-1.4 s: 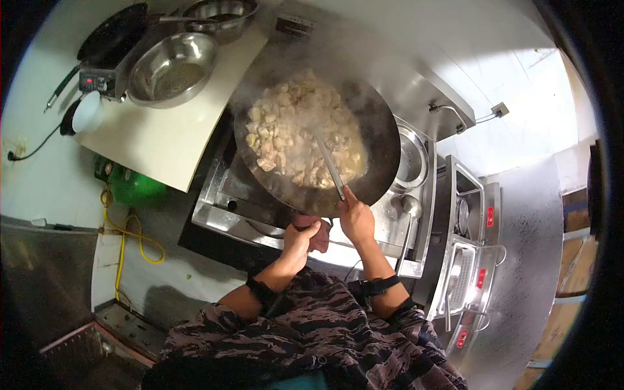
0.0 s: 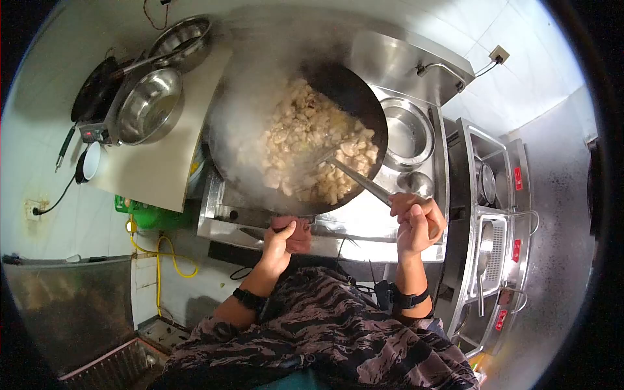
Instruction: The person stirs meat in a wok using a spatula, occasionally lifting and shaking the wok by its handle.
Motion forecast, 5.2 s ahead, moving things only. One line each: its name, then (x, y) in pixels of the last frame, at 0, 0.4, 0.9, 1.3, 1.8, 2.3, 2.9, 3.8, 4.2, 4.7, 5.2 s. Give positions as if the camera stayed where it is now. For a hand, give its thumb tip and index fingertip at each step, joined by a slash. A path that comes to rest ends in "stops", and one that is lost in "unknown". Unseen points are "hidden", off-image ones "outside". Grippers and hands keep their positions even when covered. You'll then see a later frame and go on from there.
large black wok with meat: (299, 138) (297, 138) (305, 137) (291, 138) (274, 144) (266, 152) (266, 151) (268, 150) (271, 146) (280, 145) (278, 144)
long metal spatula: (365, 182) (335, 160) (341, 195) (320, 171) (322, 166) (298, 170) (307, 191) (335, 181) (307, 172) (337, 150) (334, 183)
right hand: (418, 203)/(411, 218) (380, 187)/(374, 193) (362, 221)/(358, 232) (328, 199)/(327, 203) (352, 205)/(351, 188) (325, 207)/(321, 180) (355, 229)/(346, 201) (366, 208)/(366, 189) (340, 201)/(339, 185) (364, 182)/(365, 162) (373, 207)/(369, 192)

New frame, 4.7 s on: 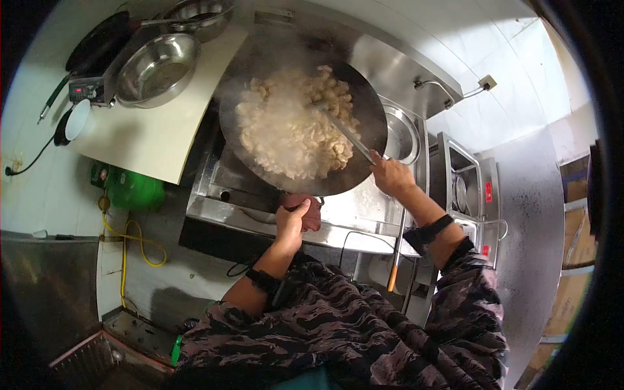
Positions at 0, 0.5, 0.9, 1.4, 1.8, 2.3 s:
large black wok with meat: (303, 125) (301, 124) (317, 122) (325, 122) (319, 128) (319, 128)
long metal spatula: (351, 138) (351, 166) (331, 143) (370, 170) (359, 202) (350, 193)
right hand: (373, 169)/(374, 153) (387, 189)/(381, 177) (349, 170)/(347, 160) (385, 214)/(387, 200) (359, 258)/(360, 243) (347, 251)/(356, 234)

